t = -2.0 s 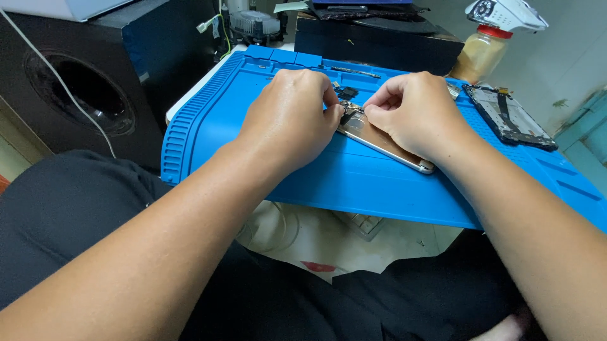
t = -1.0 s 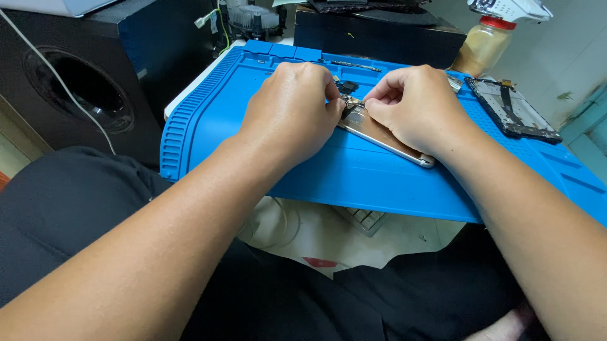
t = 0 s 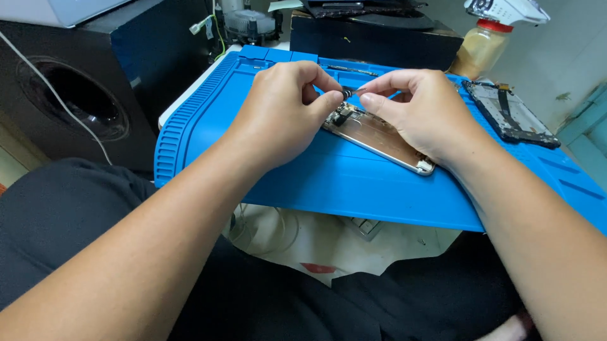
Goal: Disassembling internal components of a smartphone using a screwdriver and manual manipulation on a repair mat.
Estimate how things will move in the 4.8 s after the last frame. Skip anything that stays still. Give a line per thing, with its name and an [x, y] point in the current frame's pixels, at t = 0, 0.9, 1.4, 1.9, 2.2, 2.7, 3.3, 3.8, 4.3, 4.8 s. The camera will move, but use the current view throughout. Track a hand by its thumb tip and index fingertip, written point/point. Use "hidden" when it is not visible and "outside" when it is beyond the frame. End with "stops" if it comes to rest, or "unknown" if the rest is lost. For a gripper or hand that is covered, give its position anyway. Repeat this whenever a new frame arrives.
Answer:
small black precision screwdriver: [343, 94] [344, 95] [345, 94] [344, 95] [331, 110] [339, 111] [340, 111] [341, 111] [345, 109] [347, 110]
left hand: [339, 96]/[340, 102] [340, 95]/[342, 102] [342, 93]/[341, 103] [341, 93]/[340, 104] [326, 98]/[326, 108] [333, 108]/[330, 109] [334, 108]/[331, 109] [327, 110]/[330, 111] [340, 106]/[332, 111] [334, 102]/[326, 120]
right hand: [361, 97]/[356, 99] [368, 92]/[361, 96] [366, 93]/[360, 96] [365, 97]/[358, 95] [351, 109]/[353, 113] [360, 107]/[357, 113] [363, 106]/[358, 113] [361, 106]/[357, 113] [363, 107]/[358, 114] [369, 108]/[361, 107]

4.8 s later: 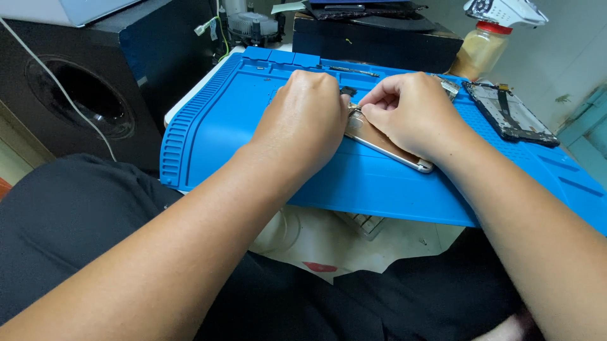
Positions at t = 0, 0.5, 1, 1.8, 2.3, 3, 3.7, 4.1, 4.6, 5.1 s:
small black precision screwdriver: [349, 109] [348, 109] [351, 107] [281, 82] [239, 66] [343, 85] [344, 90] stops
left hand: [337, 101]/[329, 118] [340, 107]/[340, 111] [338, 106]/[333, 120] [313, 77]/[316, 68] [263, 74]/[252, 76] [343, 77]/[333, 80] [345, 84]/[336, 85] [351, 84]/[343, 93] stops
right hand: [371, 107]/[363, 106] [366, 106]/[360, 113] [365, 106]/[360, 111] [364, 107]/[359, 112] [371, 103]/[361, 105] [358, 95]/[359, 93] [366, 90]/[366, 97] [368, 88]/[368, 90] stops

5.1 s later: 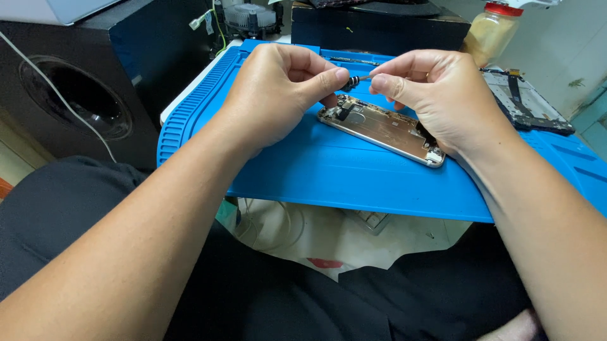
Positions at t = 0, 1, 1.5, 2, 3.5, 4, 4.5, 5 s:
left hand: [347, 74]/[345, 85] [346, 72]/[345, 87] [347, 75]/[345, 87] [347, 73]/[345, 85] [346, 68]/[344, 90] [344, 63]/[339, 84] [346, 86]/[345, 79] [346, 87]/[345, 81]
right hand: [372, 81]/[369, 79] [372, 81]/[366, 78] [374, 80]/[366, 77] [372, 82]/[364, 75] [373, 81]/[372, 76] [365, 98]/[360, 84] [376, 82]/[368, 84] [377, 79]/[371, 84]

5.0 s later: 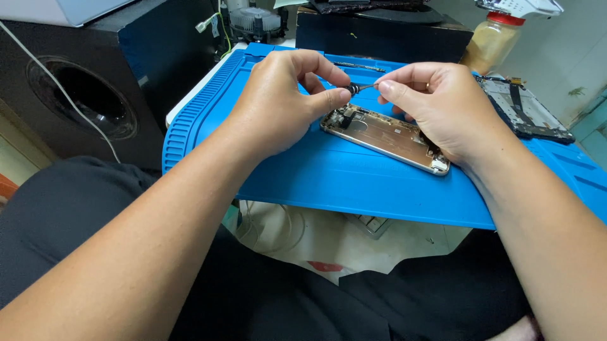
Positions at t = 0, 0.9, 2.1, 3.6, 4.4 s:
small black precision screwdriver: [349, 89] [351, 90] [352, 110] [360, 108] [360, 108]
left hand: [350, 94]/[349, 88] [350, 92]/[348, 92] [344, 109]/[353, 105] [358, 102]/[338, 125] [354, 104]/[358, 106]
right hand: [380, 87]/[374, 91] [380, 85]/[374, 89] [380, 107]/[369, 107] [384, 105]/[370, 107] [390, 106]/[371, 107]

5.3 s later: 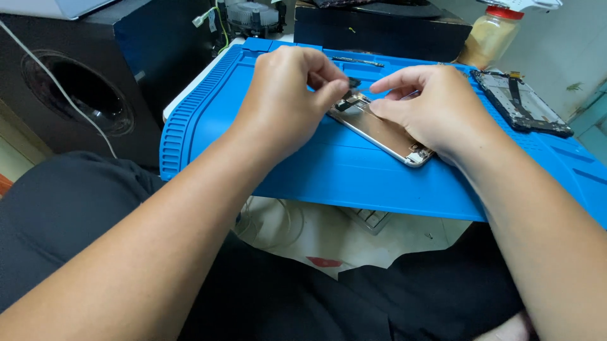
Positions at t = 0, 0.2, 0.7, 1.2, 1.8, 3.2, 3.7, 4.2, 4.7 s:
small black precision screwdriver: [345, 94] [348, 102] [350, 97] [351, 95] [361, 84] [359, 89] stops
left hand: [344, 84]/[346, 92] [346, 97]/[348, 99] [349, 88]/[350, 92] [352, 82]/[350, 89] [360, 86]/[353, 86] [357, 81]/[353, 96] [354, 77]/[349, 95] stops
right hand: [368, 105]/[368, 96] [376, 104]/[371, 98] [368, 103]/[371, 96] [372, 97]/[372, 99] [383, 86]/[382, 81] [380, 92]/[378, 83] [380, 95]/[378, 86] stops

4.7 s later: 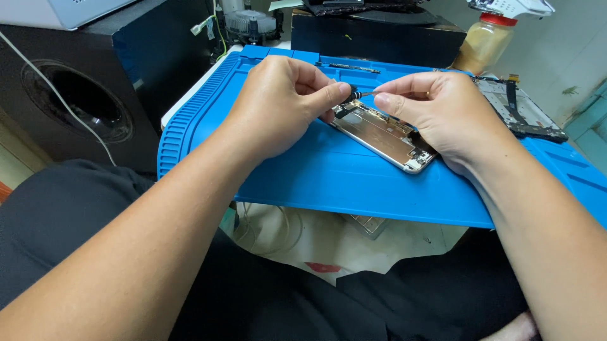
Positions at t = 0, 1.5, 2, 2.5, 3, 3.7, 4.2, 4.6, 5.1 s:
small black precision screwdriver: [351, 96] [350, 111] [350, 111] [350, 110] [350, 110] [356, 111] [358, 110] [356, 108] [346, 107]
left hand: [349, 86]/[345, 106] [350, 107]/[343, 112] [348, 108]/[343, 113] [348, 107]/[342, 110] [349, 105]/[343, 110] [352, 102]/[330, 124] [346, 109]/[348, 112] [354, 107]/[345, 111] [348, 89]/[343, 115]
right hand: [374, 100]/[373, 97] [382, 110]/[376, 114] [381, 107]/[377, 116] [380, 106]/[376, 113] [379, 107]/[376, 113] [383, 108]/[376, 114] [384, 107]/[375, 113] [381, 108]/[374, 111] [377, 116]/[376, 108]

